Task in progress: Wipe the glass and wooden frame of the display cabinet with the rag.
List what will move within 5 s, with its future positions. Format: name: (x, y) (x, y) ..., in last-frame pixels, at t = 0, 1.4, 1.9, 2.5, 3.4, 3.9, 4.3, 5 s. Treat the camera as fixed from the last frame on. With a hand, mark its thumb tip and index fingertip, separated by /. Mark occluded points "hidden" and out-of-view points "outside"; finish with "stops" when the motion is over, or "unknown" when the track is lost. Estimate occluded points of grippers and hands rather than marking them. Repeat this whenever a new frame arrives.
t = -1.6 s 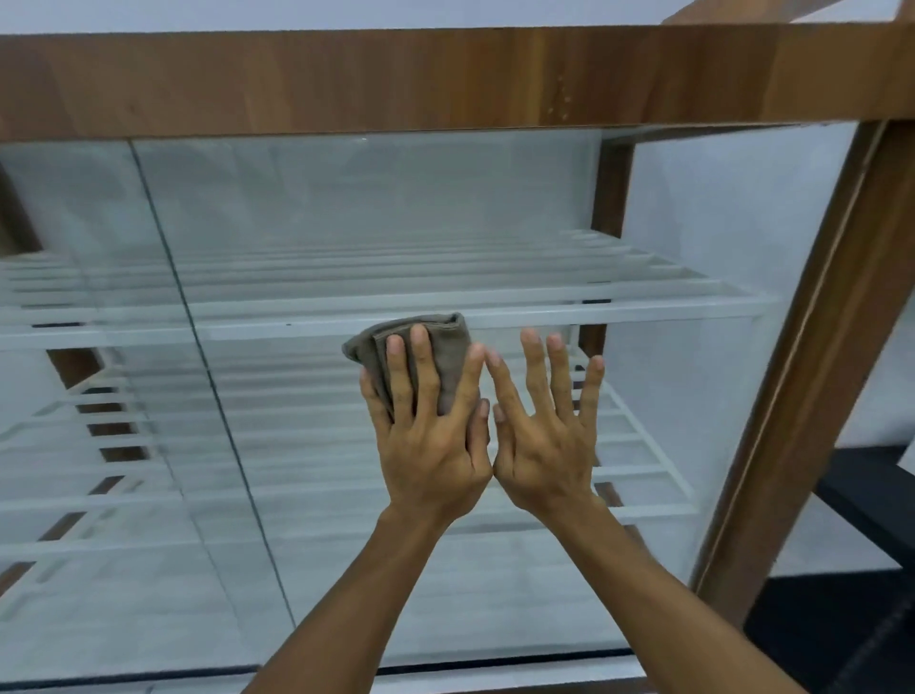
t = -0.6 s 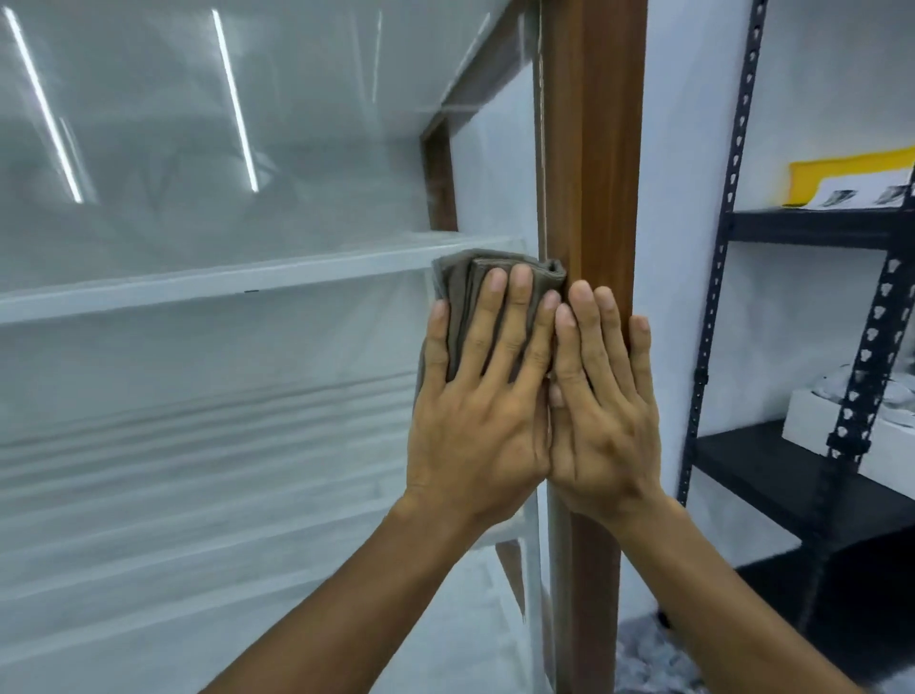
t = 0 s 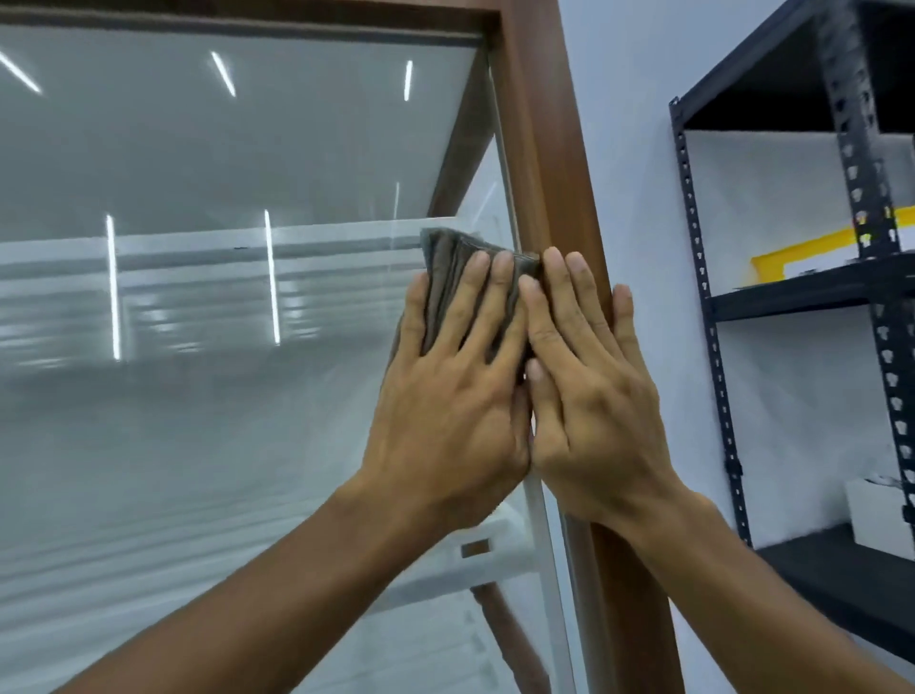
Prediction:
folded gray rag: (466, 291) outside outside outside (501, 506) (196, 568) outside outside
left hand: (533, 376)/(525, 282) outside outside outside (565, 578)/(561, 477) (240, 631)/(231, 509) outside outside
right hand: (542, 353)/(541, 269) outside outside outside (572, 525)/(583, 414) (309, 619)/(324, 487) outside/(16, 511) outside

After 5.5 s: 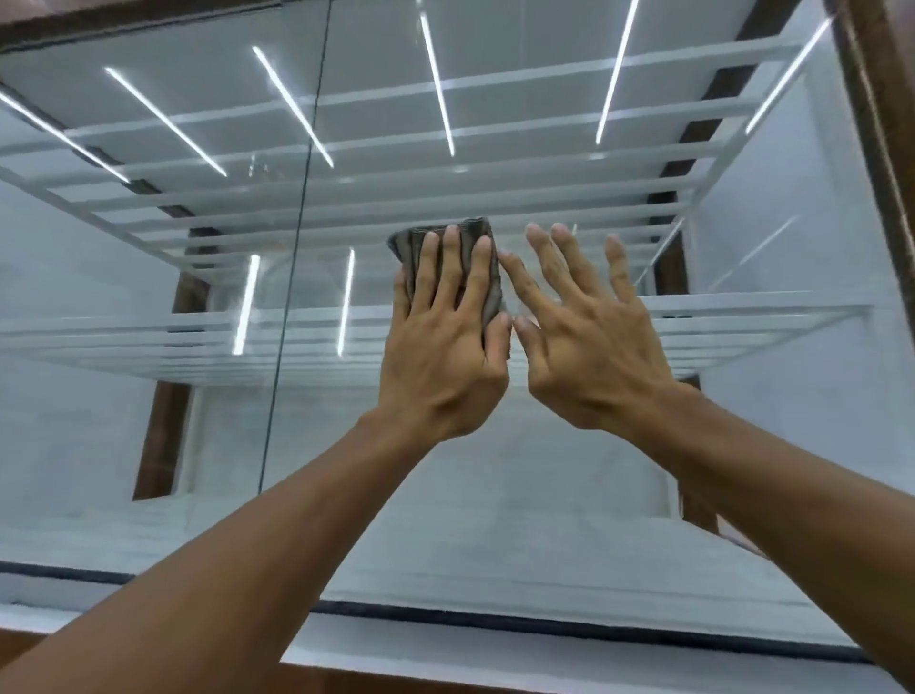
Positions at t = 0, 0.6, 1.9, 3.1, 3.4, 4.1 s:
folded gray rag: (450, 269) (788, 231) (307, 303) (777, 322) (898, 407) (862, 602)
left hand: (499, 310)/(476, 232) (852, 285)/(833, 198) (341, 338)/(328, 268) (861, 386)/(828, 290) outside outside
right hand: (518, 316)/(511, 247) (873, 296)/(871, 215) (364, 354)/(375, 285) (872, 378)/(867, 293) outside outside

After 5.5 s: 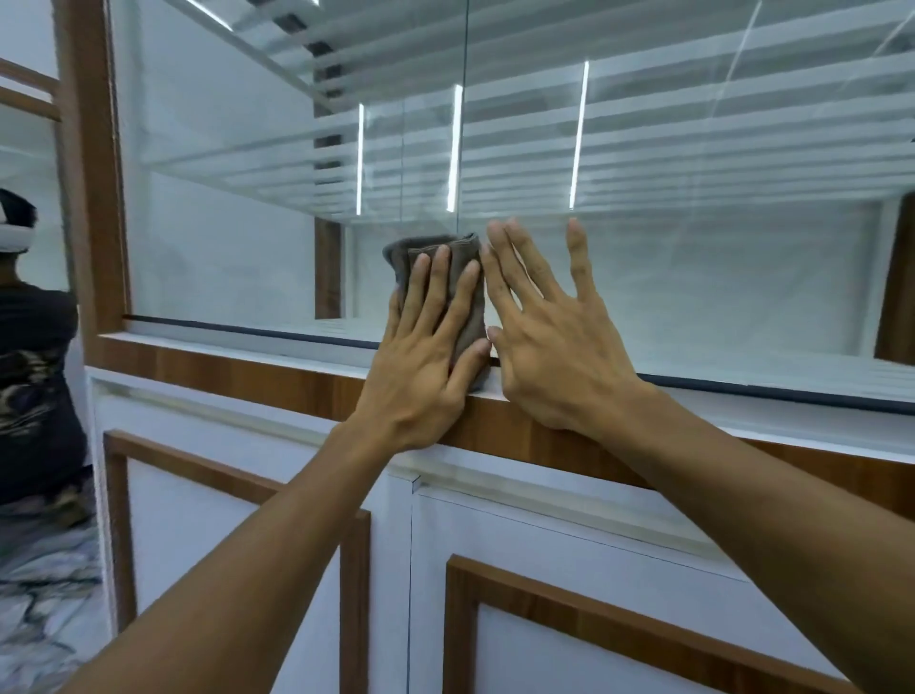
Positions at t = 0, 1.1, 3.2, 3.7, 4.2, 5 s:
folded gray rag: (437, 293) outside hidden outside outside outside
left hand: (478, 335)/(460, 263) outside outside outside outside outside
right hand: (491, 329)/(487, 242) outside outside outside outside outside

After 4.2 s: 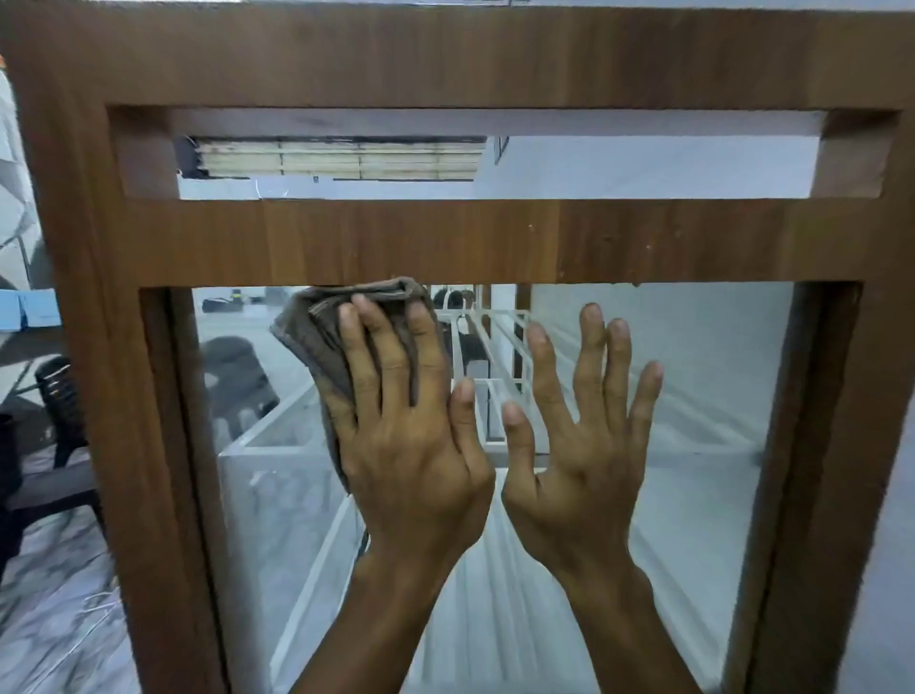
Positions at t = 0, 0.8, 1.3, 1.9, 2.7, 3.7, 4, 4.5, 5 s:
folded gray rag: (365, 361) (695, 350) (719, 392) (598, 361) (236, 362) (330, 469) (375, 481) (472, 477) (686, 455)
left hand: (453, 375)/(405, 304) (760, 390)/(767, 307) (756, 468)/(794, 393) (648, 432)/(661, 355) (308, 398)/(244, 321) (384, 506)/(363, 424) (449, 517)/(420, 427) (535, 506)/(527, 437) (744, 503)/(764, 428)
right hand: (518, 387)/(552, 319) (786, 420)/(854, 367) (791, 478)/(845, 417) (669, 441)/(702, 377) (375, 422)/(397, 338) (453, 497)/(451, 410) (462, 493)/(470, 419) (598, 512)/(617, 446) (737, 547)/(807, 493)

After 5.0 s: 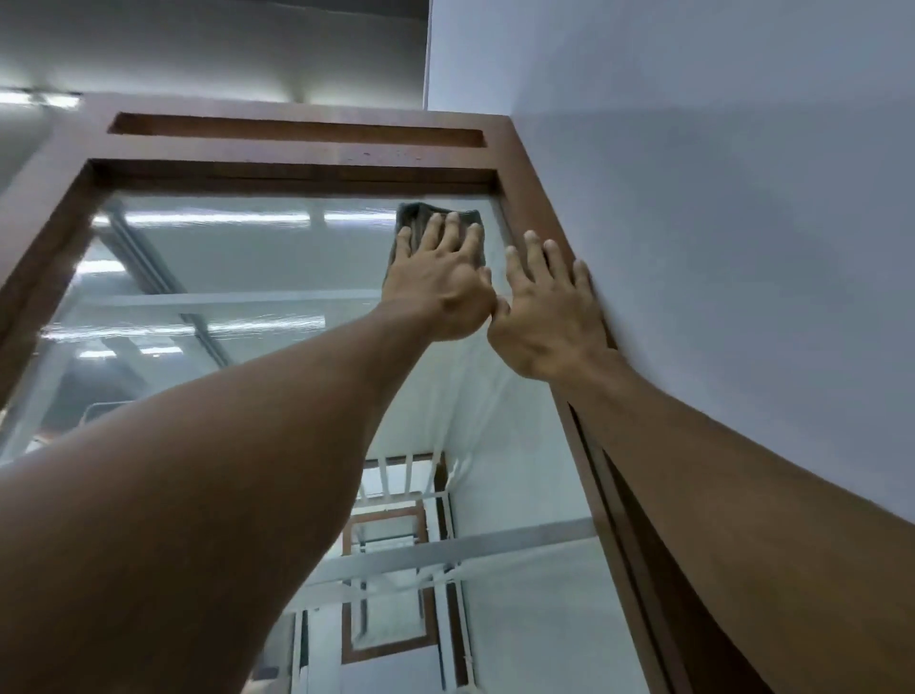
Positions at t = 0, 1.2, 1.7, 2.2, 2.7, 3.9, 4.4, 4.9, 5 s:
folded gray rag: (437, 239) (50, 309) (172, 331) (402, 294) (467, 273) (213, 408) (55, 476) (347, 367) (425, 370)
left hand: (487, 263)/(474, 216) (104, 334)/(91, 272) (230, 368)/(216, 295) (450, 333)/(434, 271) (500, 306)/(499, 257) (247, 459)/(263, 371) (107, 529)/(120, 418) (401, 407)/(388, 334) (475, 421)/(468, 349)
right hand: (496, 290)/(513, 240) (187, 353)/(198, 284) (264, 388)/(282, 315) (471, 367)/(479, 308) (503, 365)/(516, 299) (278, 439)/(304, 353) (247, 491)/(270, 391) (442, 484)/(458, 401) (475, 481)/(492, 402)

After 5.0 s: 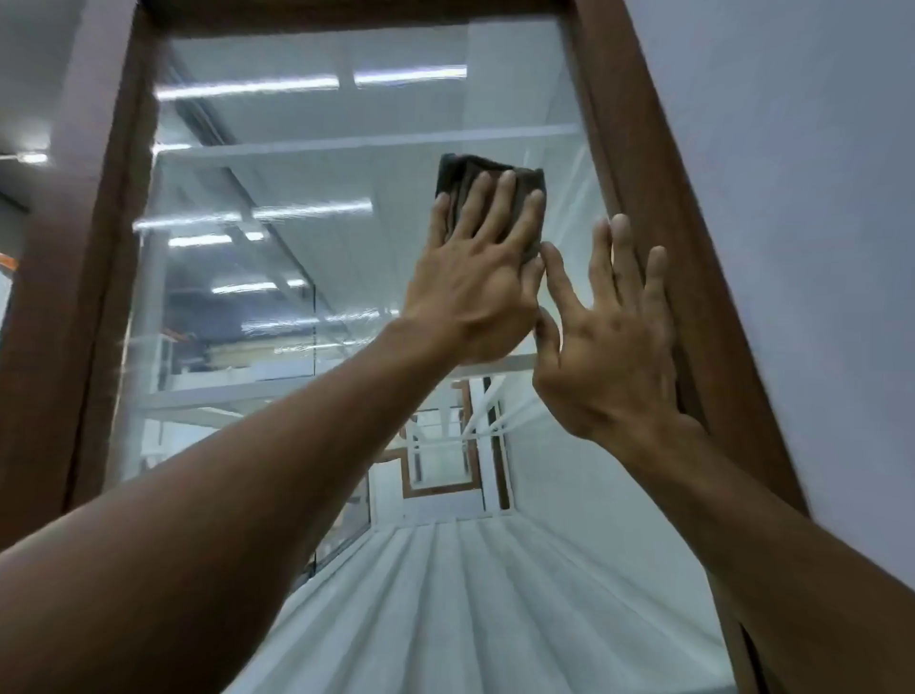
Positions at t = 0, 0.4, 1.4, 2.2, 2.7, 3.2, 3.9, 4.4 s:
folded gray rag: (490, 206) (570, 198) (140, 318) (336, 312) (528, 294) (588, 362) (275, 429) (121, 487)
left hand: (537, 253)/(531, 184) (613, 243)/(612, 178) (188, 362)/(172, 281) (388, 363)/(374, 282) (590, 348)/(578, 269) (648, 439)/(652, 354) (312, 496)/(313, 402) (188, 541)/(152, 446)
right hand: (538, 301)/(554, 236) (577, 344)/(607, 275) (326, 401)/(343, 317) (503, 449)/(528, 367) (593, 398)/(612, 328) (641, 488)/(663, 408) (334, 530)/(348, 430) (223, 535)/(240, 435)

